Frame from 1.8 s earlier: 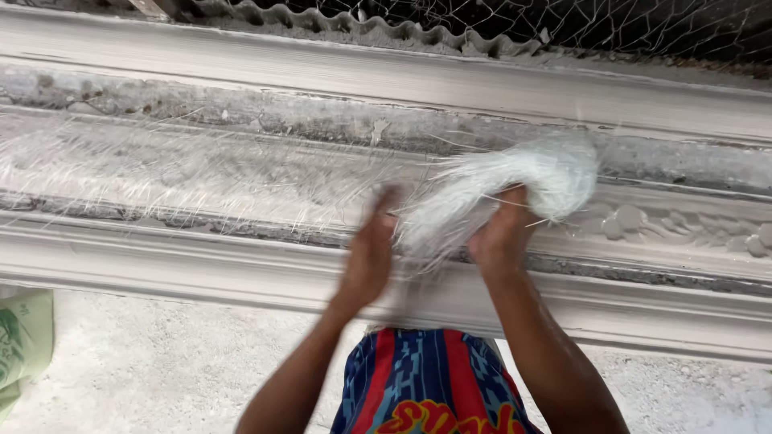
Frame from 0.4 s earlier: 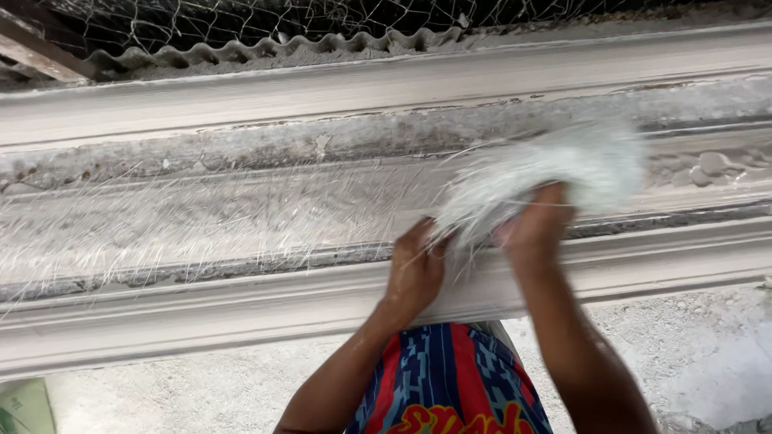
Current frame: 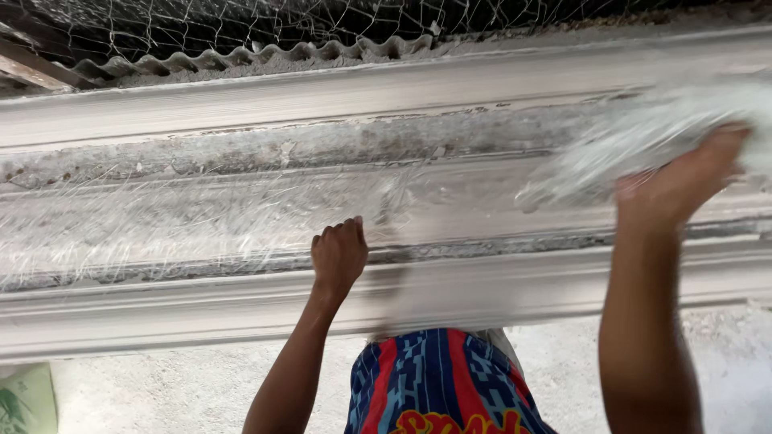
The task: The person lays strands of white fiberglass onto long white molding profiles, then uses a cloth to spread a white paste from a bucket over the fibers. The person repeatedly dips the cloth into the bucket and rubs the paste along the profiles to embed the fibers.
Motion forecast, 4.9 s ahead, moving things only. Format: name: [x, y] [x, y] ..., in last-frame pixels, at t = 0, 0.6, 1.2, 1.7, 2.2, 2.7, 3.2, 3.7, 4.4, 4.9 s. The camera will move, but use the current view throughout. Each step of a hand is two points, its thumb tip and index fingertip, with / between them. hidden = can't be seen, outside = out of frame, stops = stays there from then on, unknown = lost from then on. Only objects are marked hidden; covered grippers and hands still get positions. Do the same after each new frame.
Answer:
bundle of white fiberglass strands: [675, 133] [703, 106] [657, 121] [607, 165] [613, 181] [697, 164] outside outside outside outside
left hand: [362, 218]/[359, 227] [327, 224]/[318, 222] [480, 231]/[482, 226] [526, 247]/[526, 239] [528, 240]/[525, 238] [575, 226]/[561, 205] [553, 210]/[518, 204] [538, 210]/[523, 201] [640, 223]/[627, 197] [634, 209]/[607, 194]
right hand: [741, 129]/[722, 103] [704, 106]/[683, 115] [669, 118]/[632, 105] [629, 161]/[614, 150] [632, 190]/[625, 174] [771, 150]/[742, 123] outside outside outside outside

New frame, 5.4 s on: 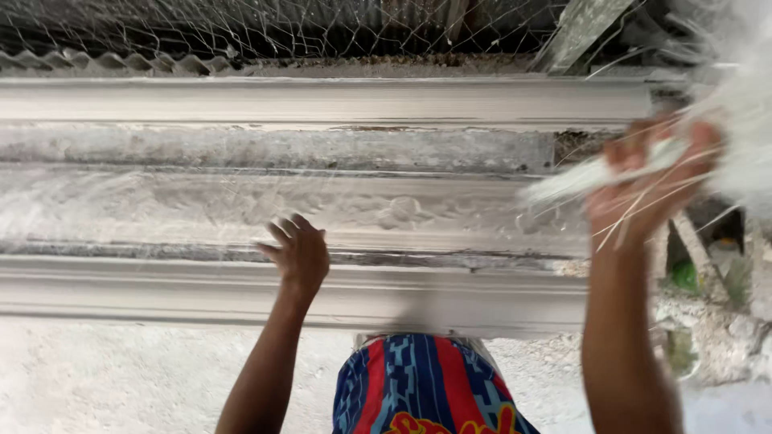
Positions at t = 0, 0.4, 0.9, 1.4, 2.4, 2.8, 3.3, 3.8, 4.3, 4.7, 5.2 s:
bundle of white fiberglass strands: [706, 139] [663, 137] [586, 184] [590, 185] outside outside outside [694, 198] outside outside [736, 239]
left hand: [333, 220]/[316, 223] [395, 227]/[399, 231] [453, 249]/[458, 253] [480, 244]/[487, 253] [514, 234]/[506, 236] [500, 227]/[494, 232] [439, 227]/[435, 236] [446, 231]/[432, 216] [447, 228]/[437, 231] [546, 230]/[543, 232] [605, 232]/[597, 231]
right hand: [707, 149]/[675, 130] [634, 139]/[612, 144] [572, 176]/[546, 168] [606, 202]/[565, 183] outside outside outside [670, 185]/[641, 177] outside outside/[747, 175] [734, 234]/[720, 205]

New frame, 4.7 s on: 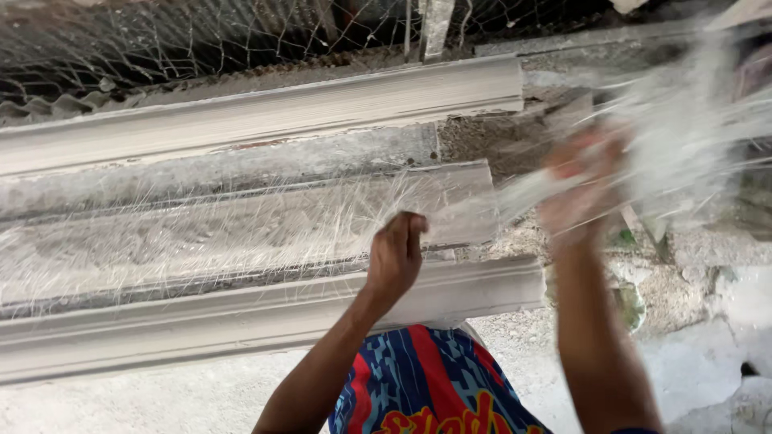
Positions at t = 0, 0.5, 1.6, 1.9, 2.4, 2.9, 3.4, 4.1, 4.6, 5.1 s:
bundle of white fiberglass strands: [639, 151] [600, 200] [752, 202] [583, 217] [740, 222] outside [751, 234] [691, 197] [702, 212] [723, 257]
left hand: [424, 219]/[426, 221] [485, 211]/[483, 210] [445, 209]/[433, 210] [473, 236]/[474, 228] [453, 237]/[449, 241] [423, 243]/[415, 241] [430, 231]/[426, 227] [343, 246]/[343, 245] [433, 256]/[435, 241] [440, 251]/[450, 237]
right hand: [625, 144]/[597, 135] [597, 195]/[583, 168] [756, 180]/[738, 164] [595, 208]/[575, 197] [767, 212]/[760, 194] outside outside/[767, 219] [717, 185]/[690, 194] [719, 197]/[702, 199] [738, 247]/[717, 249]

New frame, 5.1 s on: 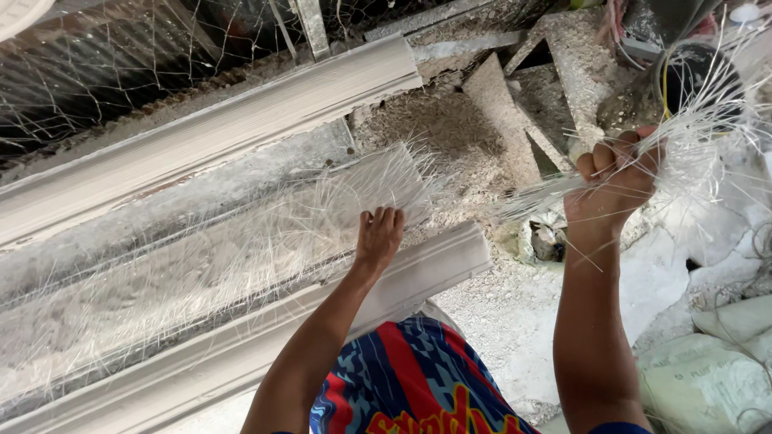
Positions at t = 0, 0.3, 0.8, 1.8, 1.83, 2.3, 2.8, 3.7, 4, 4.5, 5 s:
bundle of white fiberglass strands: [645, 151] [630, 137] [436, 141] [172, 228] [143, 256] outside outside outside outside outside outside
left hand: [393, 226]/[398, 210] [395, 228]/[400, 216] [359, 250]/[361, 228] outside [20, 353]/outside outside outside outside outside outside outside
right hand: [655, 137]/[639, 145] [638, 126]/[621, 130] [436, 144]/[419, 138] [169, 235]/[161, 230] [136, 257]/[129, 253] outside outside outside outside outside outside

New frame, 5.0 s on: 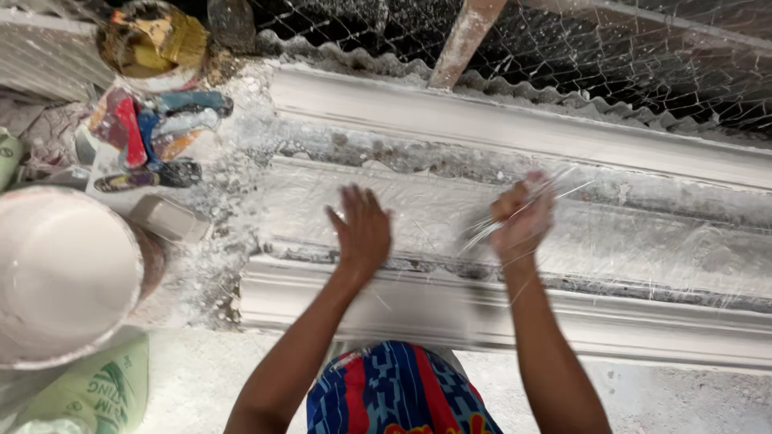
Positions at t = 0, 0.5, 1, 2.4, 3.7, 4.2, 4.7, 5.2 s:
bundle of white fiberglass strands: [525, 205] [603, 172] [417, 218] hidden hidden hidden hidden hidden
small white plastic scoop: [169, 219] [169, 219] [169, 219] [167, 216] [122, 162] [17, 225] [20, 248] [69, 262]
left hand: [387, 217]/[372, 190] [346, 210]/[340, 216] [356, 218]/[340, 190] [178, 224]/[181, 235] [111, 207]/[119, 179] [4, 258]/[18, 235] [37, 263]/[21, 262] [113, 264]/[98, 244]
right hand: [546, 183]/[530, 179] [624, 151]/[601, 147] [443, 191]/[422, 183] [331, 181]/[333, 179] [214, 193]/[214, 161] [318, 204]/[317, 176] [269, 210]/[267, 196] [269, 231]/[263, 221]

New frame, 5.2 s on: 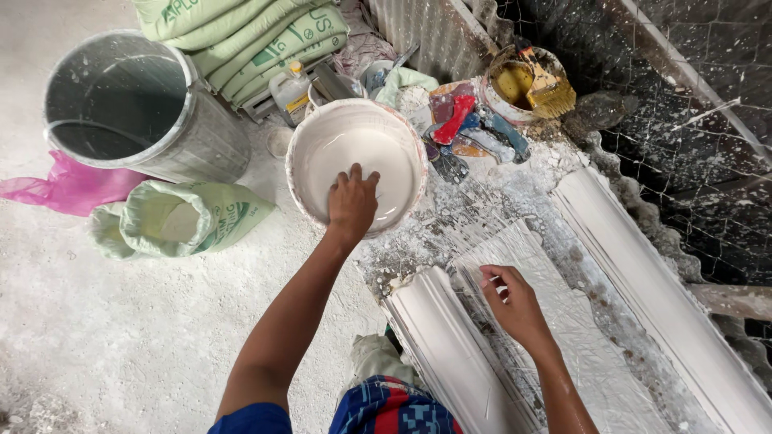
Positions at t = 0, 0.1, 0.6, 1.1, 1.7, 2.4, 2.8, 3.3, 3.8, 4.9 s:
small white plastic scoop: [358, 175] [360, 176] [369, 167] [430, 197] [510, 249] [525, 270] [607, 383] outside outside outside
left hand: [368, 194]/[373, 174] [375, 193]/[371, 176] [350, 176]/[345, 160] [399, 203]/[410, 188] [489, 240]/[501, 227] [512, 263]/[523, 250] [598, 368]/[611, 355] outside outside outside
right hand: [483, 282]/[482, 270] [482, 282]/[481, 271] [495, 280]/[493, 271] [542, 335]/[539, 325] [591, 430]/[588, 418] outside outside outside outside outside

